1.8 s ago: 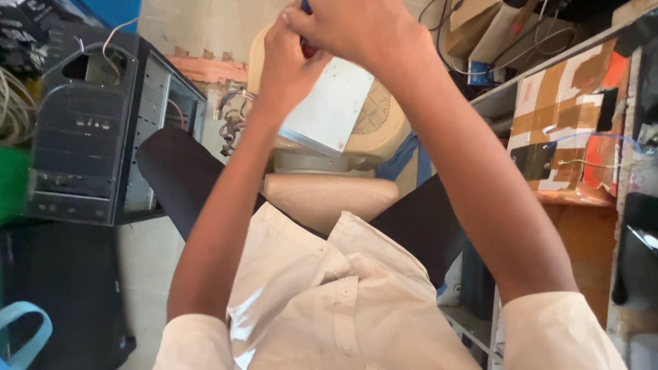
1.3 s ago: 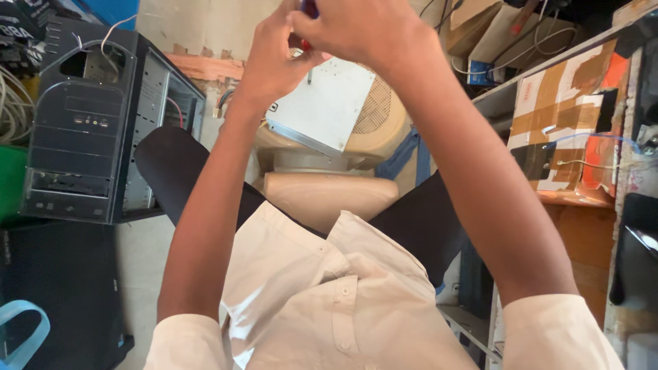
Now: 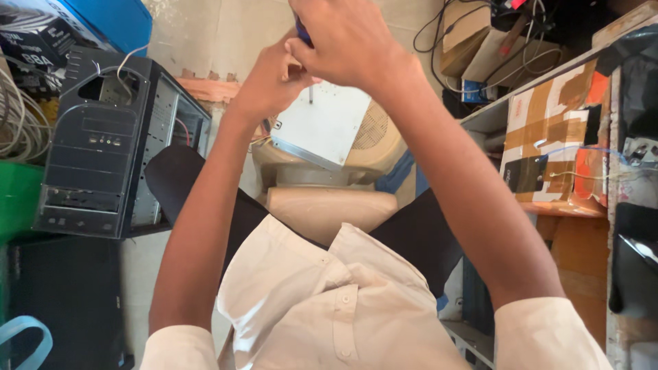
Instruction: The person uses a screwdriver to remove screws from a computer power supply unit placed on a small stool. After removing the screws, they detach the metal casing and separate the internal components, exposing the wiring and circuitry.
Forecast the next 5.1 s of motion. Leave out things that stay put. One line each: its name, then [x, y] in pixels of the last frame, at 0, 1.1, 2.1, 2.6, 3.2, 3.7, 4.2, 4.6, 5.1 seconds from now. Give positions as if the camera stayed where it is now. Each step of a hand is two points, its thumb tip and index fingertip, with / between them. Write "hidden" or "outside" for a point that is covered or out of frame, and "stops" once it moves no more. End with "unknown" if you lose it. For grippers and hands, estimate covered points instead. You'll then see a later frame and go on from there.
blue and red handled screwdriver: [305, 46] [304, 52] [307, 65] [305, 77] [305, 61] [311, 59] [309, 61] [303, 64] [282, 71]
left hand: [320, 78]/[318, 42] [325, 80]/[312, 51] [320, 81]/[316, 59] [328, 82]/[313, 61] [326, 81]/[317, 51] [323, 83]/[321, 59] [325, 89]/[320, 51] [314, 85]/[307, 60] [300, 83]/[290, 76]
right hand: [292, 45]/[302, 12] [295, 60]/[312, 18] [297, 47]/[316, 20] [279, 52]/[315, 30] [296, 73]/[314, 30] [312, 65]/[314, 36] [304, 62]/[313, 32] [317, 90]/[320, 39] [314, 113]/[314, 107]

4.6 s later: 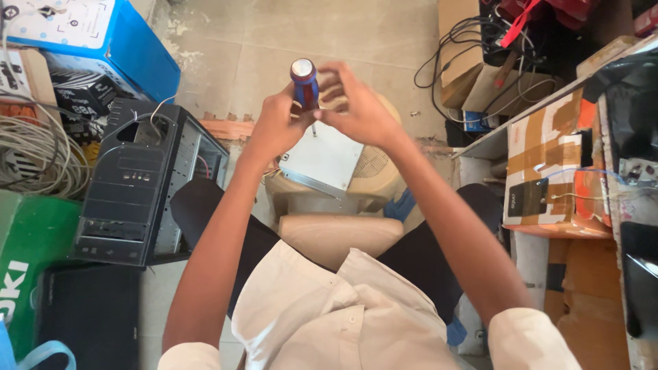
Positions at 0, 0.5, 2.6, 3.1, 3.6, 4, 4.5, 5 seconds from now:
blue and red handled screwdriver: [307, 96] [289, 103] [191, 188] [253, 162] [298, 155] [344, 156] [353, 171] [358, 164]
left hand: [318, 114]/[311, 92] [304, 113]/[296, 107] [197, 183]/[199, 177] [274, 168]/[272, 159] [316, 164]/[313, 154] [352, 171]/[346, 156] [359, 189]/[360, 164] [355, 183]/[362, 156]
right hand: [320, 117]/[322, 74] [320, 138]/[320, 132] unknown

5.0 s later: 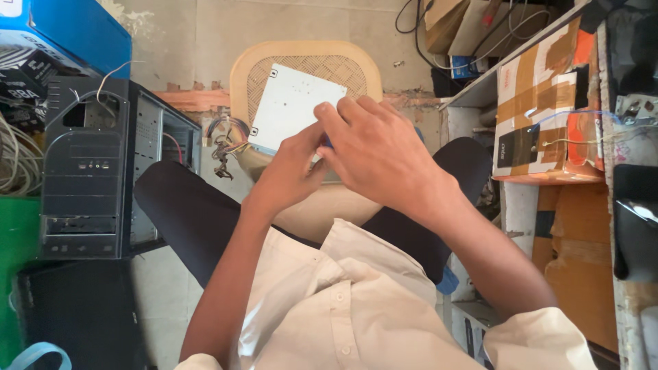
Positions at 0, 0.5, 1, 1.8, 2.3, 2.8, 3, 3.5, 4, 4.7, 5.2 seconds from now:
blue and red handled screwdriver: [326, 142] [318, 136] [324, 141] [314, 141] [319, 140] [338, 155] [370, 125] [394, 125] [359, 140] [339, 140] [364, 155]
grey metal power supply unit: [296, 111] [294, 110] [295, 110] [290, 123] [290, 123] [255, 166] [259, 167] [272, 144] [272, 140] [272, 136] [297, 107]
left hand: [328, 161]/[332, 130] [323, 170]/[313, 123] [324, 169]/[314, 119] [320, 159]/[326, 135] [327, 152]/[322, 131] [325, 174]/[311, 131] [292, 143]/[286, 110] [310, 104]/[315, 79] [312, 93]/[305, 92] [259, 159]/[240, 138] [280, 108]/[266, 71]
right hand: [321, 154]/[329, 125] [310, 142]/[333, 115] [327, 152]/[327, 122] [306, 149]/[330, 122] [316, 156]/[316, 117] [335, 156]/[347, 125] [377, 118]/[402, 95] [375, 137]/[380, 136] [332, 152]/[339, 145] [315, 150]/[328, 153] [354, 171]/[363, 144]

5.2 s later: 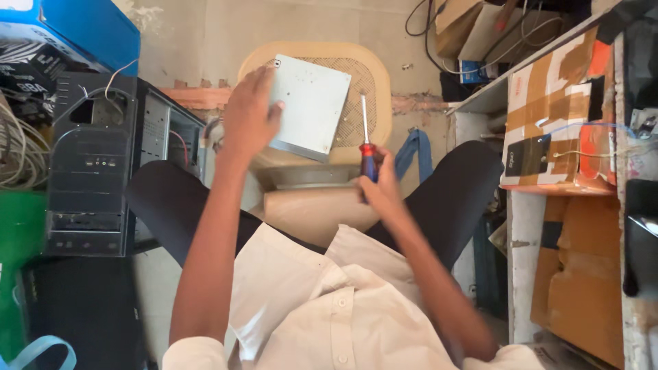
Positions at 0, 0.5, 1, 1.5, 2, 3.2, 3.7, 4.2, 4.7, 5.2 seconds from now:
blue and red handled screwdriver: [368, 156] [372, 136] [369, 131] [449, 122] [446, 137] [440, 140] [438, 141] [439, 142] [451, 130] [386, 132]
grey metal power supply unit: [303, 106] [299, 106] [299, 107] [298, 101] [284, 92] [279, 99] [278, 99] [280, 99] [273, 101] [281, 100]
left hand: [286, 107]/[273, 70] [321, 161]/[318, 102] [323, 164]/[319, 105] [326, 153]/[301, 95] [274, 150]/[286, 89] [273, 104]/[243, 41] [282, 131]/[259, 58] [281, 115]/[253, 49] [264, 144]/[248, 89] [295, 112]/[261, 90]
right hand: [357, 171]/[367, 145] [394, 130]/[407, 120] [388, 122]/[395, 112] [488, 115]/[489, 115] [471, 139]/[473, 140] [462, 140]/[464, 142] [462, 138]/[464, 140] [462, 139]/[464, 141] [483, 138]/[480, 135] [422, 114]/[434, 113]

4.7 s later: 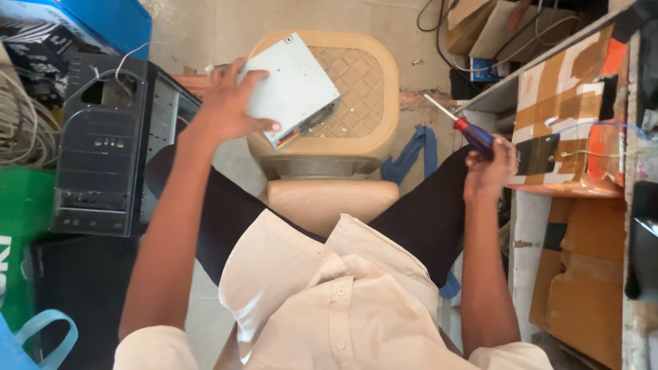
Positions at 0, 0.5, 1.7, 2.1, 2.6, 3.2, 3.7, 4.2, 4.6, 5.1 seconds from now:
blue and red handled screwdriver: [468, 131] [402, 127] [327, 122] [314, 117] [293, 98] [293, 108] [294, 106] [286, 120] [283, 112] [296, 111]
left hand: [276, 133]/[264, 76] [309, 102]/[276, 77] [310, 102]/[275, 78] [308, 102]/[275, 77] [298, 132]/[298, 92] [306, 125]/[287, 108] [303, 132]/[298, 105] [306, 121]/[292, 94] [293, 133]/[294, 108] [314, 124]/[297, 103]
right hand: [500, 140]/[498, 138] [441, 111]/[453, 110] [326, 113]/[344, 103] [298, 126]/[325, 98] [280, 108]/[296, 74] [286, 120]/[290, 86] [279, 116]/[292, 83] [274, 130]/[289, 94] [270, 120]/[292, 91] [272, 123]/[306, 91]

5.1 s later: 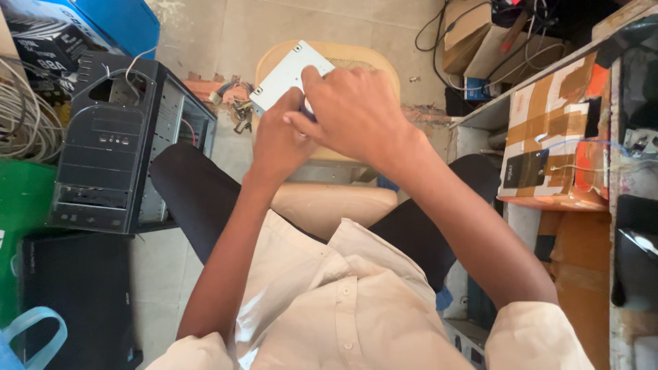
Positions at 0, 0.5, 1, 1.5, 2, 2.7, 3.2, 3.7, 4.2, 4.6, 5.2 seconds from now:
blue and red handled screwdriver: [307, 111] [310, 106] [305, 103] [307, 112] [303, 110] [304, 111] [308, 118] [308, 120] [305, 113] [307, 122] [307, 127]
left hand: [322, 125]/[307, 105] [318, 131]/[308, 111] [318, 113]/[297, 109] [317, 129]/[315, 96] [314, 134]/[312, 95] [317, 132]/[309, 99] [317, 133]/[309, 106] [317, 129]/[313, 109] [313, 136]/[312, 103] [314, 131]/[302, 105] [311, 139]/[308, 104]
right hand: [286, 121]/[319, 92] [299, 109]/[326, 84] [288, 113]/[323, 82] [316, 125]/[306, 93] [292, 117]/[314, 90] [289, 123]/[316, 90] [306, 132]/[309, 93] [316, 126]/[302, 105] [299, 129]/[309, 95] [302, 138]/[319, 97] [315, 136]/[309, 103]

